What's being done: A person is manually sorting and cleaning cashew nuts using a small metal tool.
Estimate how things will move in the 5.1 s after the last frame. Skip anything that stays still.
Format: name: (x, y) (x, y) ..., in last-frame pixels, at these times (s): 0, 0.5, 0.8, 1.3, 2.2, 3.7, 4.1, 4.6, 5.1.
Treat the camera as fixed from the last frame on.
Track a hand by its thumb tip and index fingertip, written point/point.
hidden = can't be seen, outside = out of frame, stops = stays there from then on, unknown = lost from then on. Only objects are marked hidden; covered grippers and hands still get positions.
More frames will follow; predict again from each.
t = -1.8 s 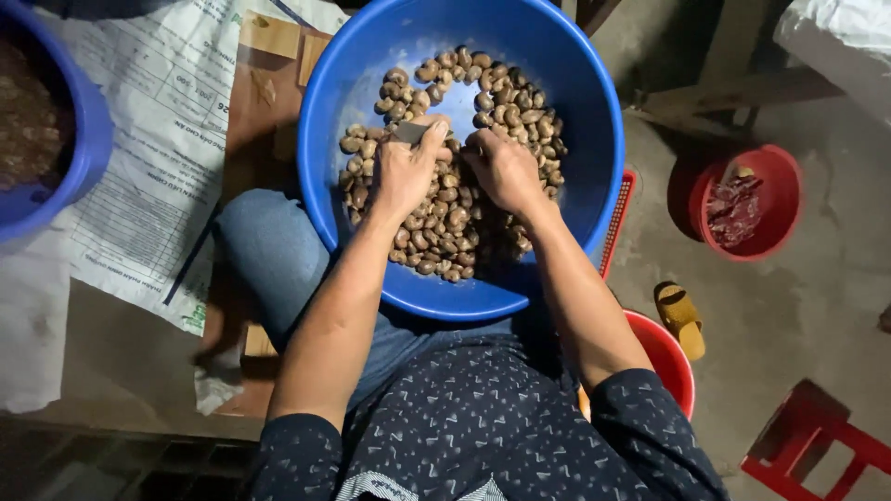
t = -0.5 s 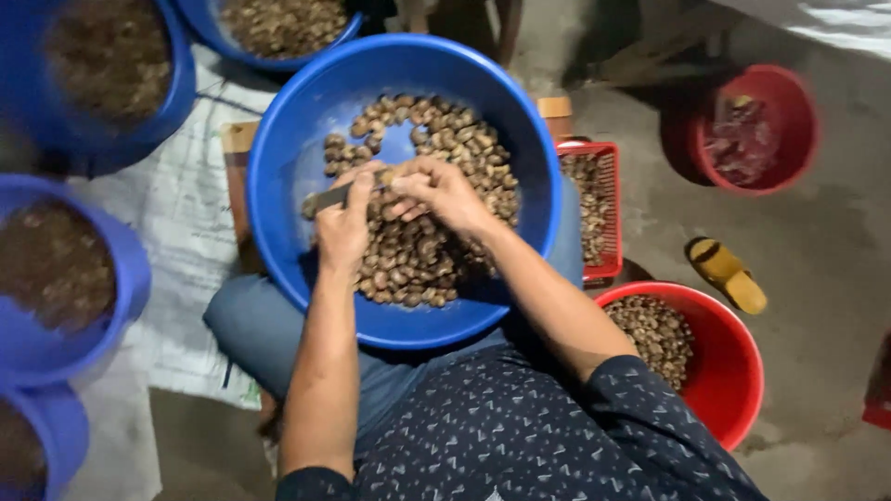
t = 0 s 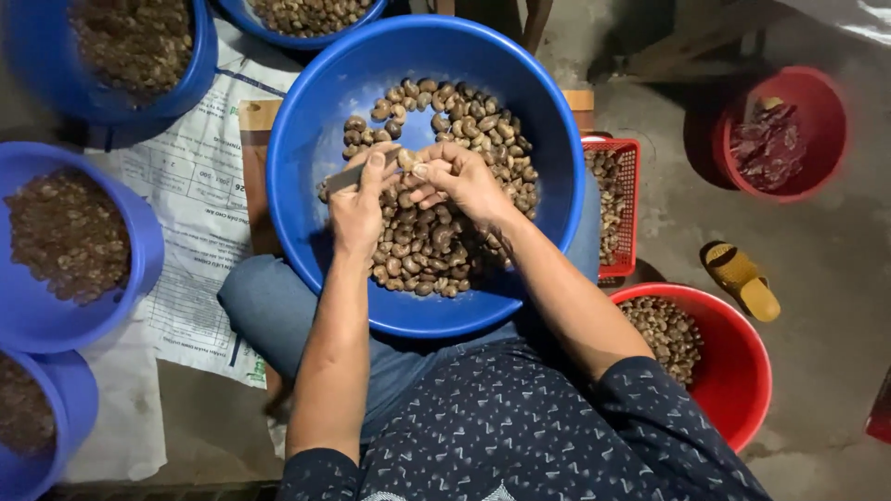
small metal blade: (345, 178) (364, 179) (352, 178) (351, 179) (355, 173) (350, 184) stops
cashew nut: (405, 160) (419, 164) (426, 154) hidden hidden hidden hidden hidden hidden
left hand: (384, 155)/(398, 143) (404, 165)/(413, 154) (386, 158)/(395, 148) (376, 163)/(381, 153) (384, 166)/(387, 151) (384, 169)/(393, 155) stops
right hand: (420, 168)/(417, 158) (418, 169)/(415, 144) (428, 161)/(424, 136) (643, 234)/(650, 232) (475, 132)/(461, 116) (412, 171)/(415, 150) (410, 173)/(418, 153) (409, 177)/(420, 157) (406, 180)/(422, 161)

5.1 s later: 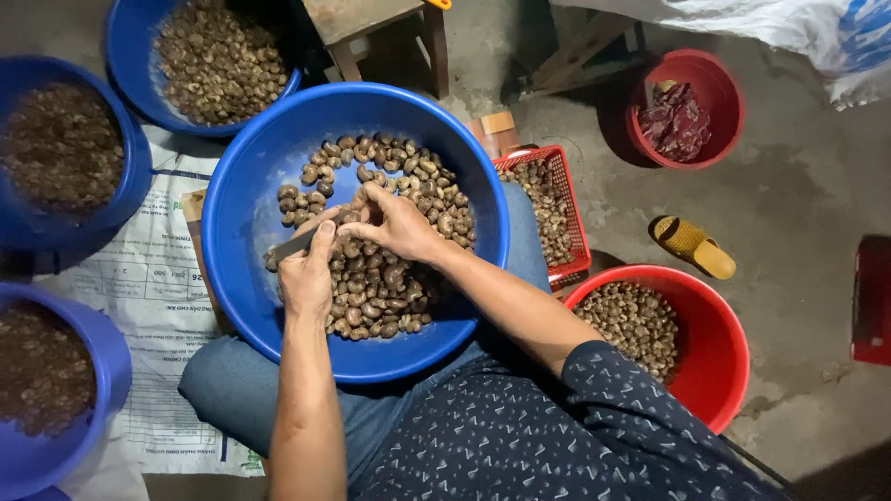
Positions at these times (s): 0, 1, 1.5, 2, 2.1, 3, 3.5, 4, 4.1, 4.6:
right hand: (345, 230)/(357, 209) (347, 228)/(359, 213) (357, 222)/(363, 212) (579, 239)/(591, 239) (609, 274)/(622, 272) (402, 164)/(391, 144) (414, 167)/(412, 156) (359, 192)/(356, 175) (352, 200)/(348, 183) (352, 212)/(346, 202)

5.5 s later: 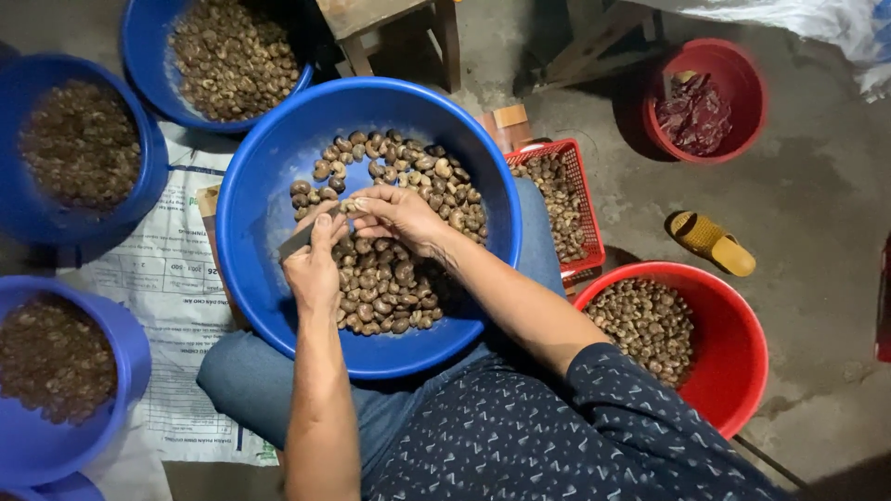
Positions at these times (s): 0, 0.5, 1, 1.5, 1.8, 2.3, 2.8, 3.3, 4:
small metal blade: (298, 242) (298, 243) (303, 238) (294, 237) (301, 236) (308, 233) (316, 233) (307, 236) (305, 243)
cashew nut: (349, 206) (352, 210) (352, 215) (435, 199) hidden hidden hidden hidden hidden
right hand: (359, 202)/(352, 199) (362, 207)/(356, 201) (360, 222)/(357, 200) (435, 208)/(436, 183) (597, 238)/(613, 223) (631, 247)/(640, 240) (413, 164)/(405, 141) (387, 182)/(395, 169) (363, 215)/(358, 202)

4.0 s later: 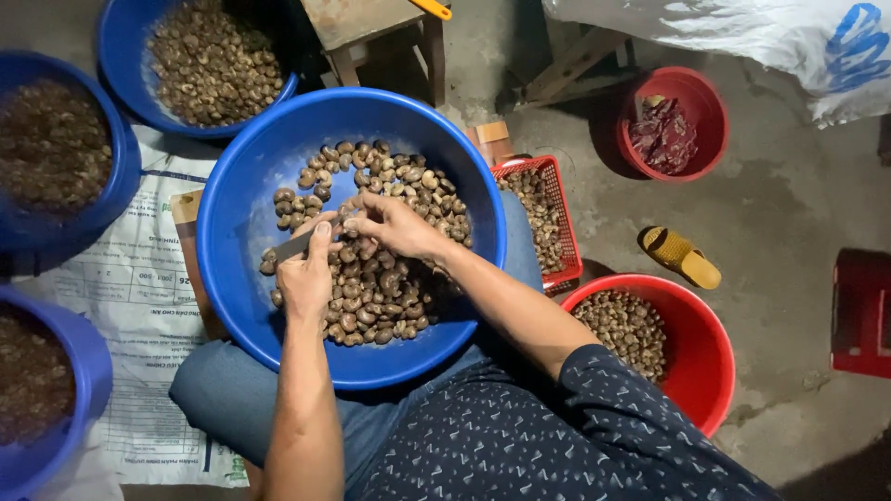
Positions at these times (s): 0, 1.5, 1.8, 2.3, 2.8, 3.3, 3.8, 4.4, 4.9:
right hand: (353, 220)/(348, 208) (355, 221)/(343, 218) (356, 223)/(345, 221) (355, 224)/(351, 211) (355, 225)/(350, 209) (356, 231)/(348, 211) (355, 235)/(353, 217) (575, 246)/(589, 243) (590, 256)/(605, 257)

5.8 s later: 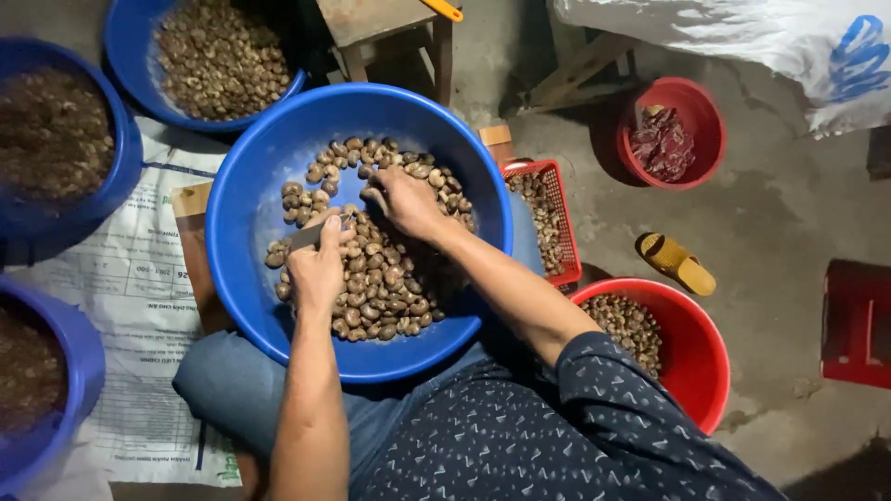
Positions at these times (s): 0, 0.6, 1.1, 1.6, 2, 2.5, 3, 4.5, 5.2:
small metal blade: (306, 237) (307, 236) (299, 237) (302, 236) (301, 237) (305, 236) (306, 237) (285, 239) (304, 236)
right hand: (371, 193)/(375, 184) (362, 216)/(360, 209) (362, 215)/(361, 210) (362, 218)/(363, 210) (366, 219)/(365, 210) (368, 226)/(367, 210) (361, 229)/(365, 218) (465, 191)/(460, 173) (607, 288)/(615, 273)

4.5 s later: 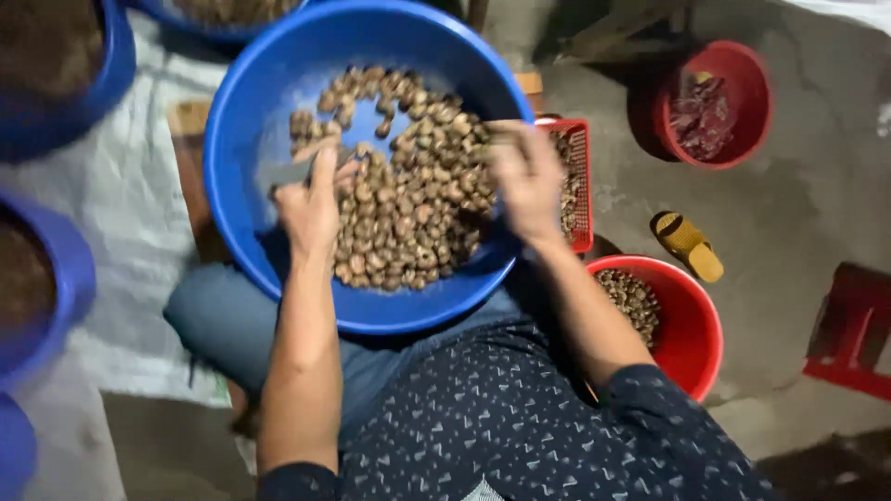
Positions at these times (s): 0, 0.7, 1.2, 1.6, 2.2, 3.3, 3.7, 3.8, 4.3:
small metal blade: (291, 174) (312, 174) (308, 168) (309, 171) (311, 176) (305, 176) (318, 179) (311, 177) (310, 178)
left hand: (329, 154)/(334, 145) (342, 161)/(346, 146) (337, 155)/(340, 142) (331, 153)/(340, 144) (344, 154)/(353, 138) (343, 156)/(350, 146) stops
right hand: (498, 147)/(495, 125) (619, 269)/(630, 254) (395, 160)/(377, 138) (382, 172)/(383, 156) (373, 164)/(364, 138) (369, 163)/(360, 145) (375, 162)/(368, 145) stops

